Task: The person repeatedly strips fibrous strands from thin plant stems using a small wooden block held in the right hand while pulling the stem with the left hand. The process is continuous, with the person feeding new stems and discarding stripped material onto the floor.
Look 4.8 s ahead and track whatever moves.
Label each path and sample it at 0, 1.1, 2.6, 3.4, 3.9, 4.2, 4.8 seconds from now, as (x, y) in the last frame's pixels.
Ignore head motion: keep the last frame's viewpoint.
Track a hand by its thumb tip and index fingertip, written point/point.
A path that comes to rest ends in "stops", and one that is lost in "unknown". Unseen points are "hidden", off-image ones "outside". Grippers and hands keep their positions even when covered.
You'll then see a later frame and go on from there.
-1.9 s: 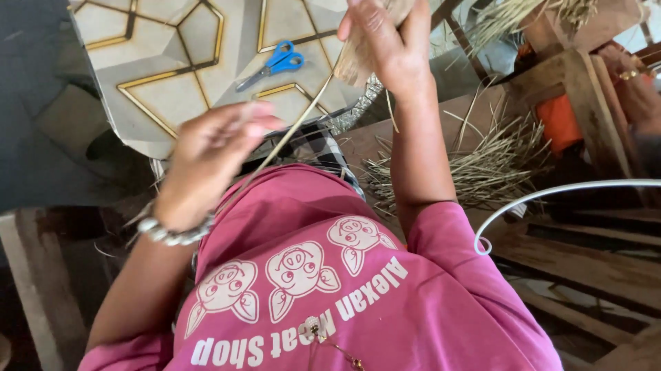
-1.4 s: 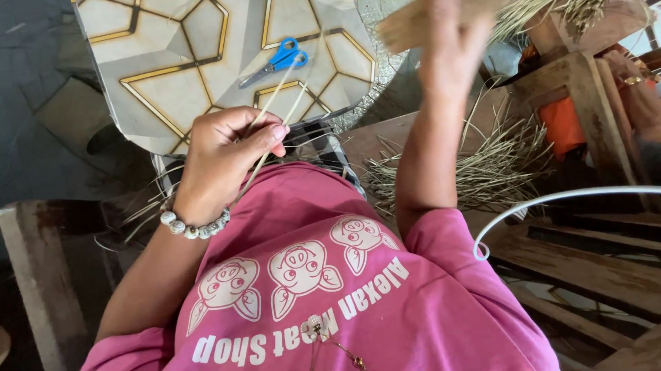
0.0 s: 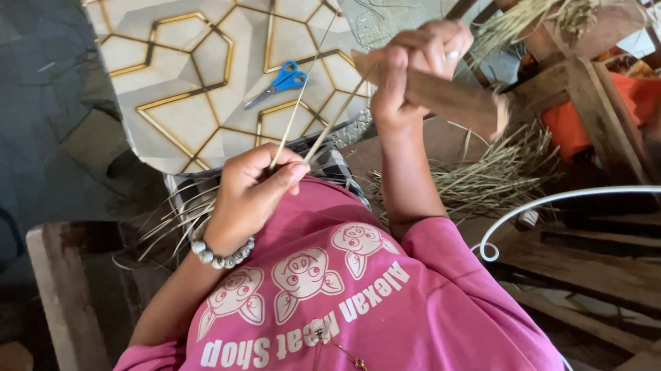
flat wooden block: (434, 93) (366, 82) (310, 167) (474, 33) (354, 79) (462, 45) (347, 116)
long thin pale plant strip: (333, 122) (319, 112) (263, 87) (254, 132) (305, 131) (274, 144) (289, 129)
left hand: (301, 165)/(304, 172) (277, 156)/(279, 159) (274, 146)/(275, 152) (237, 166)/(238, 164) (275, 165)/(279, 166) (230, 184)/(235, 182) (241, 155)/(245, 161)
right hand: (403, 55)/(375, 67) (361, 90)/(354, 81) (281, 163)/(273, 138) (467, 20)/(439, 35) (328, 92)/(342, 105) (443, 38)/(436, 53) (329, 133)/(323, 128)

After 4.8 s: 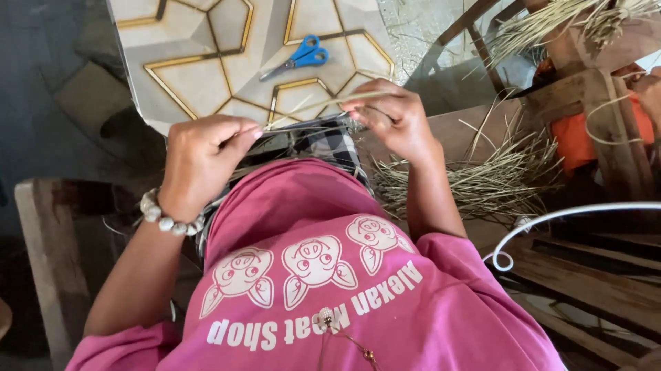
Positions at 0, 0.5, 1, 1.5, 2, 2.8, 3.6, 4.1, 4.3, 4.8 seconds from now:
flat wooden block: (370, 101) (341, 152) (295, 151) (323, 124) (379, 93) (473, 41) (389, 114) (503, 18) (442, 20) (313, 76)
long thin pale plant strip: (308, 107) (275, 164) (198, 61) (196, 63) (216, 81) (246, 107) (322, 126) (414, 27) (241, 57) (280, 84)
right hand: (348, 116)/(342, 111) (341, 127)/(331, 139) (313, 150)/(310, 147) (303, 138)/(304, 130) (279, 163)/(281, 149) (449, 43)/(454, 43) (348, 111)/(362, 118) (465, 17)/(462, 29) (421, 18)/(409, 22) (283, 96)/(284, 90)

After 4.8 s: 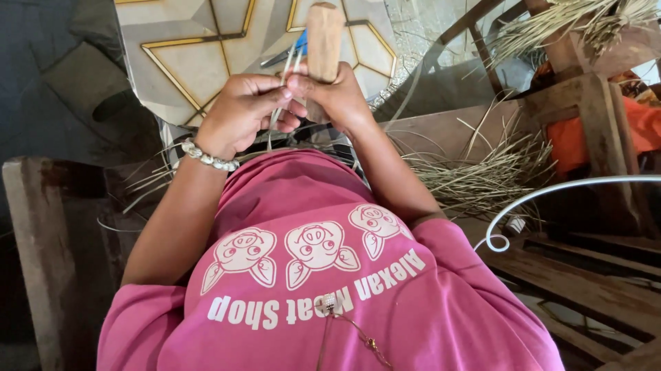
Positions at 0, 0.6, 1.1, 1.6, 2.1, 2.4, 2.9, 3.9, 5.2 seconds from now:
flat wooden block: (323, 60) (437, 47) (330, 77) (380, 92) (394, 102) (417, 96) (400, 114) (423, 119) (413, 102)
long thin pale plant strip: (289, 67) (205, 33) (167, 47) (282, 97) (443, 98) (466, 86) (451, 100) (474, 111) (480, 109)
left hand: (292, 92)/(303, 95) (171, 35)/(186, 33) (244, 68)/(257, 67) (205, 94)/(207, 91) (199, 184)/(198, 214) (218, 150)/(224, 147) (235, 149)/(238, 149) (288, 149)/(281, 125) (346, 146)/(355, 127)
right hand: (292, 79)/(292, 74) (412, 40)/(413, 38) (298, 95)/(297, 81) (364, 108)/(366, 111) (387, 118)/(386, 121) (399, 115)/(400, 113) (389, 126)/(385, 125) (406, 129)/(406, 127) (386, 117)/(387, 114)

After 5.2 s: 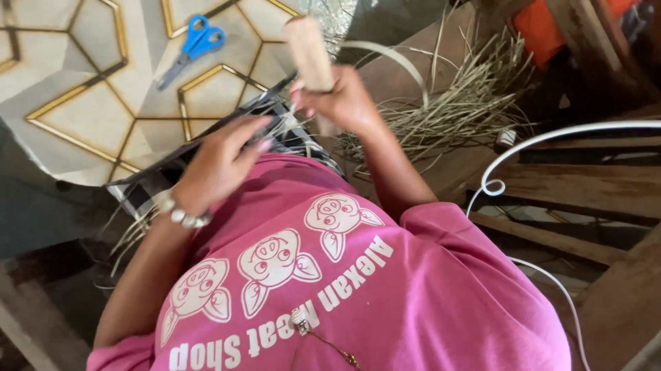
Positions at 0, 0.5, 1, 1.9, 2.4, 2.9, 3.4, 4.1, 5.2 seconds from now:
flat wooden block: (314, 72) (392, 14) (205, 125) (254, 125) (343, 9) (235, 100) (294, 81) (303, 53) (320, 60)
long thin pale plant strip: (387, 52) (175, 106) hidden hidden (201, 116) (227, 154) (226, 91) (241, 103) outside
left hand: (265, 146)/(269, 122) (151, 144)/(165, 138) (196, 137)/(191, 168) (231, 162)/(232, 151) unknown
right hand: (292, 100)/(293, 96) (358, 7)/(353, 14) (205, 133)/(208, 114) (239, 131)/(248, 152) (334, 11)/(338, 42) (235, 131)/(254, 125) (264, 98)/(252, 103) (271, 54)/(266, 60) (272, 75)/(276, 78)

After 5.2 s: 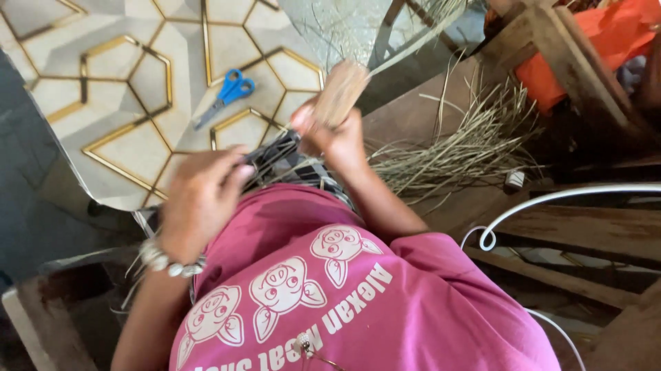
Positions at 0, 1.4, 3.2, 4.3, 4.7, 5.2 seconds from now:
flat wooden block: (333, 103) (297, 132) (299, 82) (249, 115) (239, 121) (235, 114)
long thin pale plant strip: (398, 57) (257, 152) (262, 152) (288, 181) (273, 186) hidden
left hand: (246, 170)/(244, 158) (245, 162)/(248, 165) (227, 191)/(228, 198) outside outside (93, 224)/(98, 212)
right hand: (291, 115)/(295, 117) (279, 140)/(267, 143) (288, 89)/(292, 92) (237, 118)/(244, 128) (226, 121)/(232, 132) (224, 115)/(227, 129)

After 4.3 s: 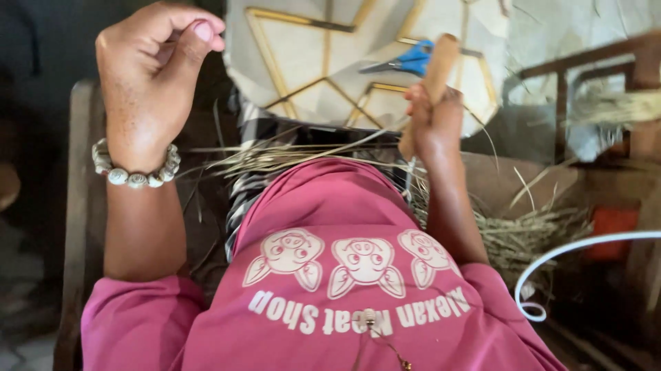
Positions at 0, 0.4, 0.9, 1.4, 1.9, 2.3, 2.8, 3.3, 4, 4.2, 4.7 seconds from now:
flat wooden block: (429, 95) (422, 96) (419, 85) (417, 83) (414, 79) (401, 62) (416, 67) (576, 112) (431, 118) (440, 115) (482, 124)
long thin pale plant strip: (409, 177) (398, 174) hidden hidden hidden hidden (526, 94) (660, 182) (464, 186) (511, 162) (422, 138)
left hand: (209, 18)/(218, 26) (129, 35)/(142, 41) (188, 67)/(199, 58) (241, 63)/(233, 56) (244, 69)/(234, 59) (235, 27)/(247, 16) (369, 120)/(368, 128) (364, 113)/(364, 120) (393, 135)/(391, 146) (398, 141)/(397, 148) (387, 140)/(385, 144)
right hand: (418, 89)/(410, 100) (413, 87)/(402, 97) (408, 76)/(396, 90) (407, 75)/(396, 87) (403, 72)/(393, 86) (374, 65)/(375, 66) (406, 71)/(412, 78) (617, 101)/(606, 94) (424, 126)/(418, 126) (433, 123)/(427, 129) (474, 119)/(460, 126)

